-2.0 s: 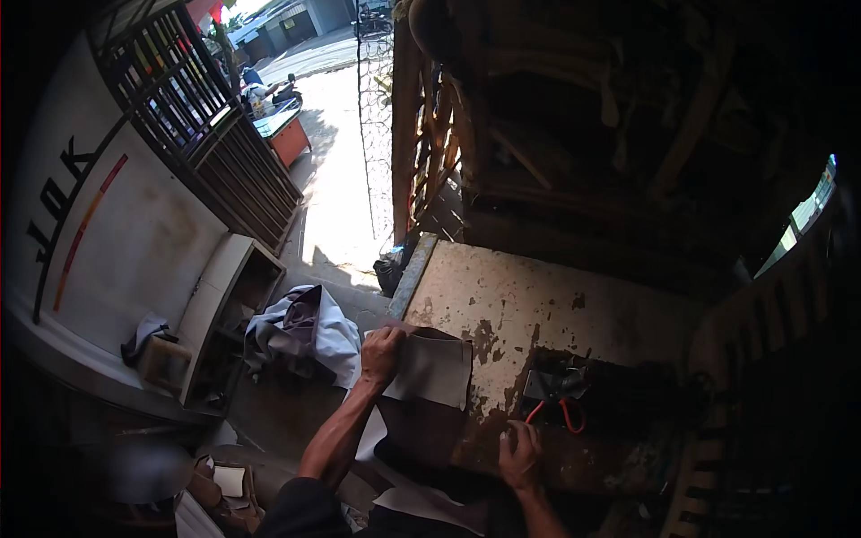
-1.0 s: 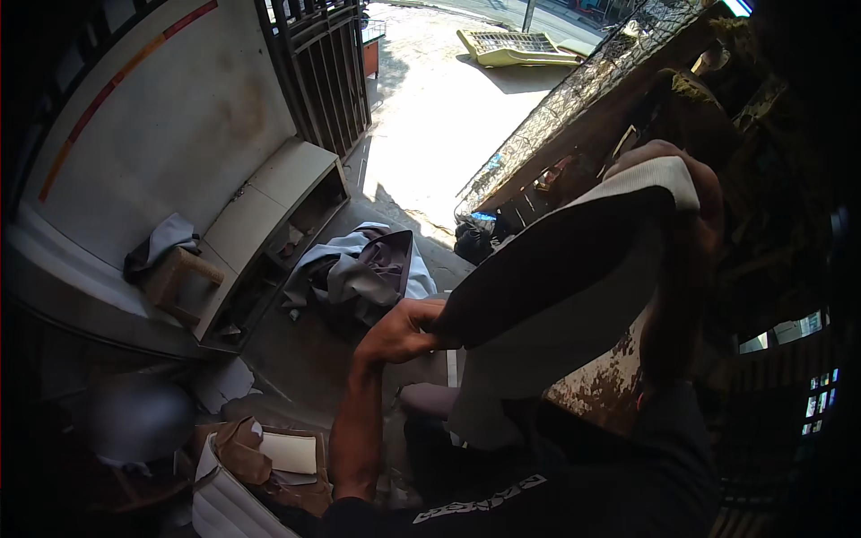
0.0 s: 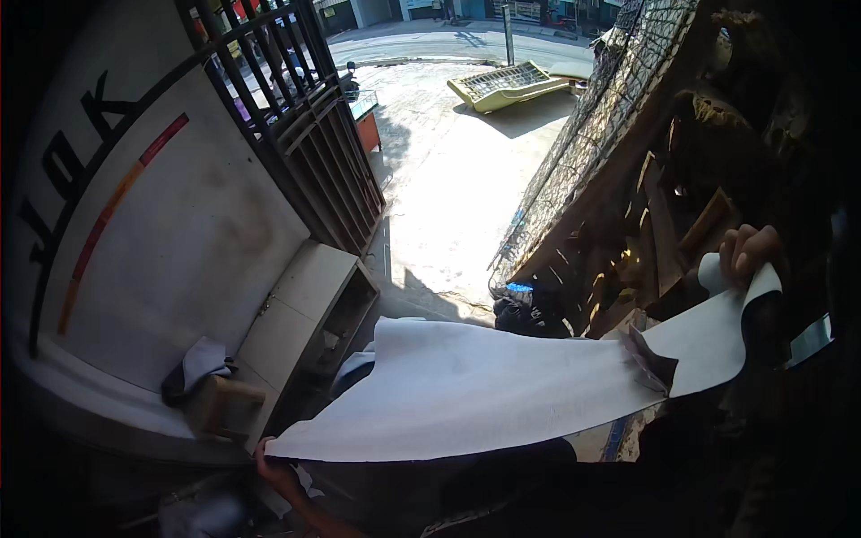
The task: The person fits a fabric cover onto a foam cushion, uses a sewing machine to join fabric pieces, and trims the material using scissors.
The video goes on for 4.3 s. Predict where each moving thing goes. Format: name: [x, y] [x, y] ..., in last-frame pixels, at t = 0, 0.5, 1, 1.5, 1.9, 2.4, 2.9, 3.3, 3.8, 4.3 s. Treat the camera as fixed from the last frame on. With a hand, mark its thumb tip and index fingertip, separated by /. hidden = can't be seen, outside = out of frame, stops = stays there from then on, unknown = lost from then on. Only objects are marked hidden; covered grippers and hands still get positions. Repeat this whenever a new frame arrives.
long seamed purple fabric cover with white backing: [498, 390] [479, 131] [449, 95] [437, 86] [439, 81] [439, 69] [460, 70] [457, 55] [484, 50] [507, 51]
left hand: [272, 446]/[272, 440] [257, 246]/[256, 249] [321, 143]/[312, 152] [347, 105]/[345, 105] [348, 88]/[346, 87] [404, 29]/[401, 28] [412, 41]/[411, 39] [434, 33]/[432, 30] [486, 53]/[488, 52] [496, 54]/[496, 52]
right hand: [760, 292]/[738, 252] [597, 60]/[597, 51] [541, 54]/[537, 48] [531, 46]/[531, 44] [500, 73]/[498, 74] [492, 93]/[491, 92] [517, 94]/[514, 93] [489, 80]/[487, 81] [490, 50]/[482, 54] [507, 47]/[505, 50]

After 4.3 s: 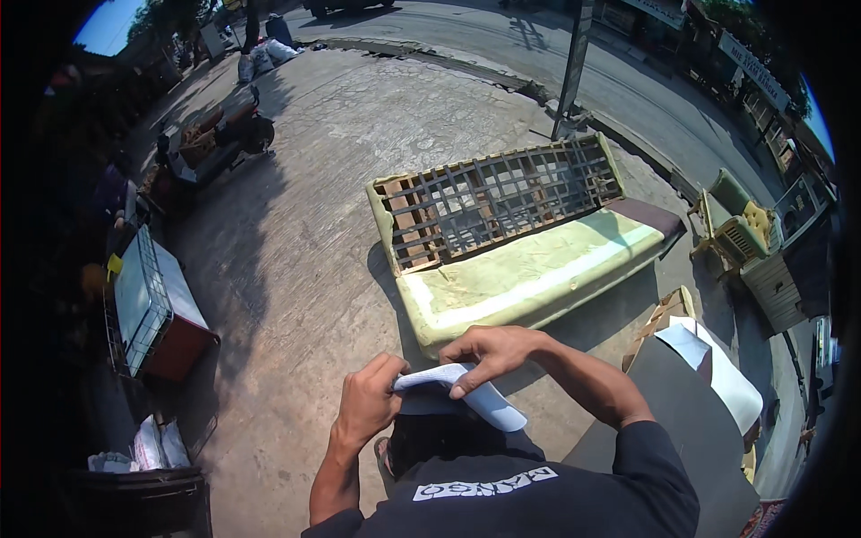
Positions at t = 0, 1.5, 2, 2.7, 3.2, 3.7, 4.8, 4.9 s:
long seamed purple fabric cover with white backing: [455, 403] [423, 284] [402, 189] [432, 312] [439, 321] [442, 321] [447, 362] [448, 363]
left hand: [394, 385]/[401, 371] [337, 330]/[334, 325] [293, 246]/[293, 249] [383, 380]/[382, 373] [384, 392]/[383, 385] [428, 386]/[420, 383] [489, 348]/[480, 347] [490, 349]/[482, 349]
right hand: [457, 397]/[453, 384] [511, 199]/[502, 201] [531, 76]/[518, 67] [557, 273]/[538, 276] [569, 294]/[548, 296] [487, 334]/[467, 318] [475, 334]/[460, 313] [474, 333]/[459, 312]

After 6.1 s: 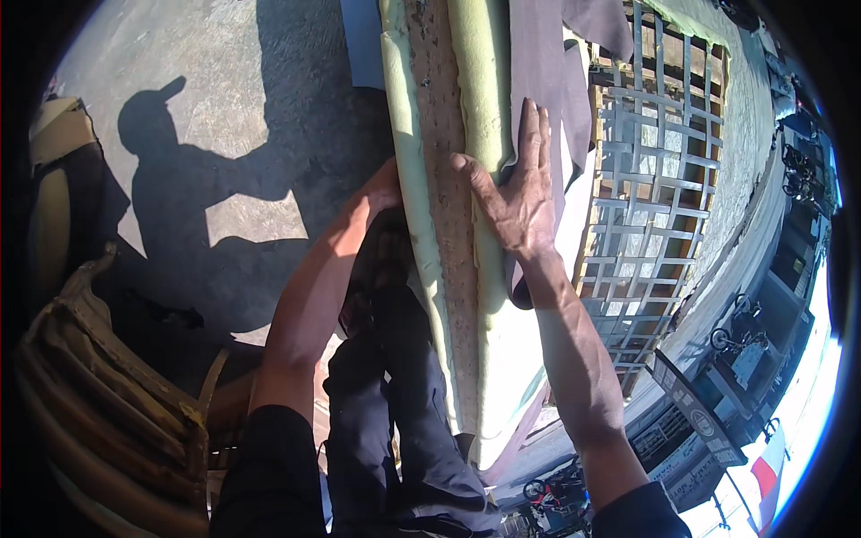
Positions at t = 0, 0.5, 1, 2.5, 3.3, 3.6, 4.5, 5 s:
long seamed purple fabric cover with white backing: [541, 87] [557, 171] [529, 148] [547, 406] [518, 418] [512, 425] [378, 226] [378, 226]
left hand: [430, 150]/[439, 144] [404, 147]/[409, 138] [371, 264]/[370, 250] [491, 423]/[493, 419] [468, 442]/[480, 440] [463, 450]/[475, 449] stops
right hand: [458, 163]/[537, 108] [503, 342]/[536, 299] [512, 382]/[512, 375] [525, 423]/[503, 398] [477, 453]/[469, 452] [474, 459]/[465, 460] [476, 470]/[460, 465] [522, 487]/[521, 485]

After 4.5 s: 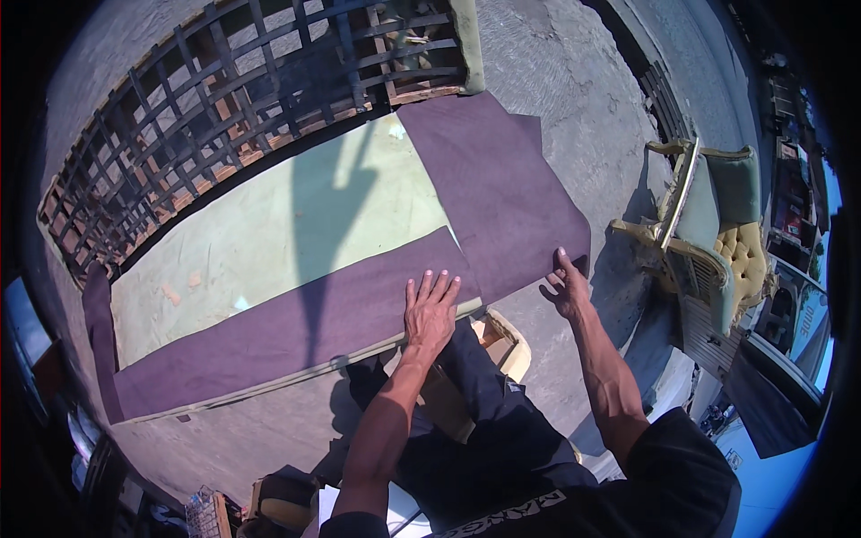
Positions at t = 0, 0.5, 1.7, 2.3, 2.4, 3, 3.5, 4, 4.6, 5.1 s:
long seamed purple fabric cover with white backing: [289, 336] [289, 336] [289, 336] [289, 336] [228, 349] [244, 361] [134, 484] [151, 393] hidden hidden
shorter purple fabric panel with white backing: [495, 188] [518, 178] [354, 112] [104, 297] [175, 271] [253, 248] [200, 255] [249, 229] hidden hidden
left hand: [450, 306]/[456, 277] [457, 302]/[462, 277] [479, 290]/[475, 266] [467, 287]/[468, 269] [463, 292]/[463, 280] [435, 349]/[443, 331] [280, 470]/[275, 449] [287, 440]/[286, 427] unknown
right hand: [558, 251]/[558, 259] [640, 154]/[637, 151] [319, 140]/[319, 125] [245, 380]/[236, 365] [354, 324]/[337, 318] [396, 281]/[393, 268] [210, 201]/[225, 176] [393, 253]/[395, 230] unknown

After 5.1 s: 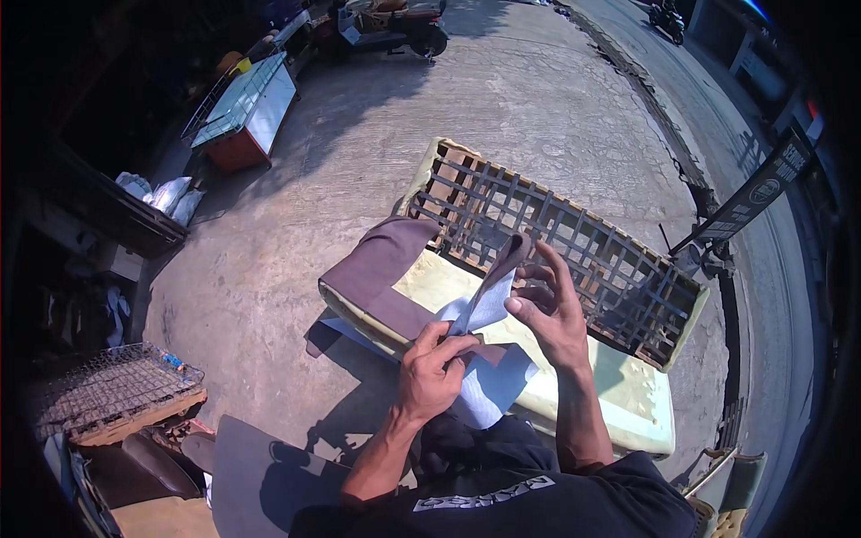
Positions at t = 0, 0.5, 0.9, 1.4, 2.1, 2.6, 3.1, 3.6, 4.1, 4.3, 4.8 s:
long seamed purple fabric cover with white backing: [377, 293] [375, 273] [384, 277] [391, 273] [385, 283] [374, 278] [364, 287] [367, 283] [373, 287] stops
shorter purple fabric panel with white backing: [491, 289] [451, 261] [476, 244] [513, 262] [479, 250] [500, 258] [490, 257] [500, 330] [515, 340] [540, 314] [593, 282]
left hand: [463, 359]/[480, 340] [431, 331]/[443, 309] [475, 313]/[481, 296] [492, 306]/[494, 293] [497, 314]/[498, 295] [436, 295]/[442, 271] [447, 289]/[444, 282] [470, 282]/[459, 250] [500, 279]/[498, 263] [510, 300]/[515, 284] [481, 374]/[498, 361]
right hand: [516, 297]/[531, 254] [500, 246]/[496, 244] [482, 223]/[489, 198] [511, 227]/[516, 204] [487, 255]/[494, 242] [523, 212]/[526, 201] [493, 220]/[501, 211] [482, 284]/[474, 265] [512, 275]/[511, 261] [593, 265]/[591, 255] unknown

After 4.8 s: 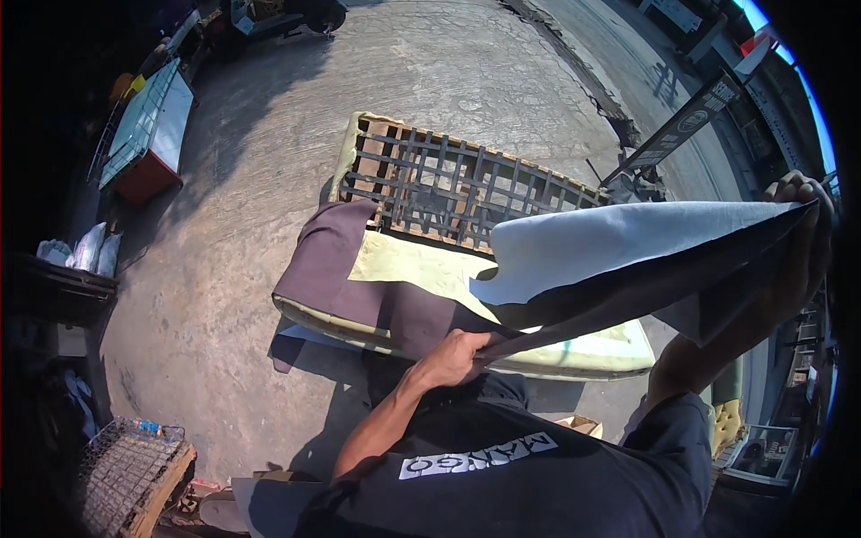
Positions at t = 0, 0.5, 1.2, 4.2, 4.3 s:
long seamed purple fabric cover with white backing: [390, 307] [434, 306] [372, 220] hidden hidden
shorter purple fabric panel with white backing: [619, 256] [660, 334] [406, 99] hidden hidden
left hand: [500, 354]/[512, 337] [530, 341]/[539, 331] [136, 175]/[132, 159] unknown

